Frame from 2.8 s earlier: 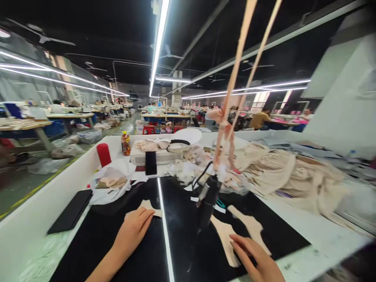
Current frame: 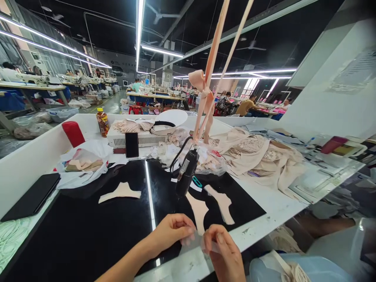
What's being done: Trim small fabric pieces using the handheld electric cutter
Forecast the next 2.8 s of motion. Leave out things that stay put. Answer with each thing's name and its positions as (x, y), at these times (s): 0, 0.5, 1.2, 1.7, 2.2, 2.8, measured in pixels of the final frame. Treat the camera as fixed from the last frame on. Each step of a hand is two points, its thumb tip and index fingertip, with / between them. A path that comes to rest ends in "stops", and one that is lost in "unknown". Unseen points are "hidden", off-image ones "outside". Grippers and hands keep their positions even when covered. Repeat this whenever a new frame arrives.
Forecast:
sheer mesh fabric piece: (194, 245) (185, 255) (140, 246) (142, 244) (143, 242) (142, 241)
left hand: (197, 230)/(195, 232) (185, 237)/(179, 239) (140, 228)/(143, 230) (140, 226)/(144, 228) (140, 224)/(144, 226) (137, 214)/(138, 213)
right hand: (217, 232)/(207, 237) (200, 248)/(196, 242) (165, 244)/(159, 238) (166, 244)/(161, 235) (166, 246)/(160, 239) (175, 241)/(169, 239)

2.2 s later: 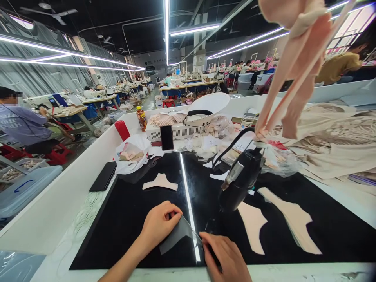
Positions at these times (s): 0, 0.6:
left hand: (178, 214)/(182, 217) (174, 204)/(176, 203)
right hand: (207, 245)/(199, 235) (217, 243)/(209, 238)

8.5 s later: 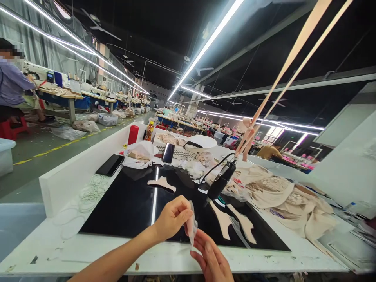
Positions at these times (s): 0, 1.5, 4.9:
sheer mesh fabric piece: (192, 225) (186, 216) (188, 224)
left hand: (192, 209)/(187, 215) (184, 206)/(183, 207) (196, 238)/(184, 225)

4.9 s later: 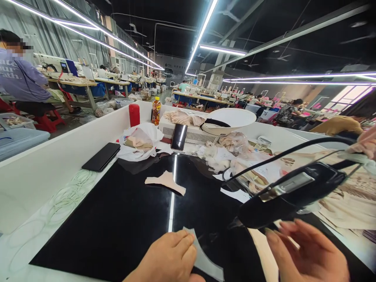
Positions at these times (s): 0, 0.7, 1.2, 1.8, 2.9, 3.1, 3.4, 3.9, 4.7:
black handheld electric cutter: (288, 194) (250, 197) (244, 197) (244, 197) (238, 196) (234, 196) (244, 194) (310, 233) (339, 275)
sheer mesh fabric piece: (199, 252) (199, 253) (200, 253) (202, 253) (200, 254) (199, 254) (200, 254) (198, 252) (187, 255)
left hand: outside/(193, 250) outside/(194, 251) outside/(194, 251) outside/(193, 253) outside/(193, 252) outside/(193, 253) outside/(194, 253) outside/(200, 253) (220, 277)/(219, 268)
right hand: (263, 223)/(295, 212) (222, 199)/(234, 183) (217, 198)/(230, 184) (215, 196)/(229, 185) (213, 195)/(223, 182) (209, 193)/(218, 182) (215, 195)/(226, 186) (260, 221)/(278, 208) (277, 258)/(293, 236)

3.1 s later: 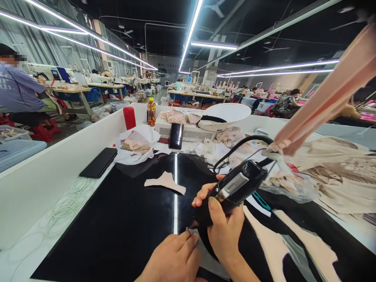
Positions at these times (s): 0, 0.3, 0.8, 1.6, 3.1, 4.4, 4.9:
black handheld electric cutter: (230, 193) (239, 190) (306, 224) (330, 261) (328, 255) (221, 215) (208, 214)
sheer mesh fabric piece: (203, 254) (203, 254) (201, 252) (191, 255) (190, 250) (175, 254) (171, 257)
left hand: outside/(197, 252) outside/(198, 253) outside/(203, 252) (225, 275)/(223, 266) (224, 277)/(222, 276) (159, 266)/(165, 256) (153, 255)/(166, 248)
right hand: (207, 192)/(216, 180) (213, 193)/(222, 184) (258, 216)/(275, 201) (276, 252)/(291, 228) (276, 241)/(288, 224) (192, 215)/(205, 198) (179, 215)/(193, 199)

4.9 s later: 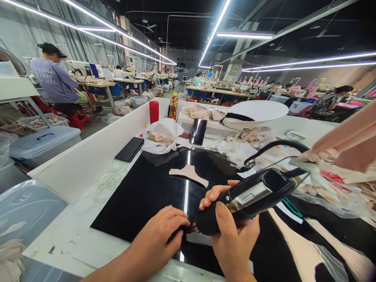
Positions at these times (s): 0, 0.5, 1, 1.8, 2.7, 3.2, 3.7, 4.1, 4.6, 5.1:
black handheld electric cutter: (246, 201) (251, 202) (257, 208) (303, 207) (277, 197) (281, 206) (271, 208) (260, 210) (298, 208) (306, 212)
sheer mesh fabric piece: (197, 237) (196, 237) (197, 237) (215, 236) (215, 234) (213, 236) (208, 238) (203, 239) (214, 236) (199, 218)
left hand: (179, 231)/(192, 228) (177, 227)/(191, 227) (176, 228)/(190, 229) (190, 222)/(202, 222) (195, 261)/(218, 224) (194, 265)/(220, 224) (193, 267)/(225, 218) (193, 267)/(227, 218) (197, 242)/(199, 230) (186, 191)/(192, 199)
right hand: (216, 197)/(229, 186) (219, 198)/(233, 187) (222, 203)/(235, 191) (264, 196)/(279, 189) (242, 191)/(258, 184) (241, 198)/(256, 187) (234, 203)/(247, 191) (226, 207)/(239, 189) (258, 200)/(270, 188) (264, 200)/(277, 192)

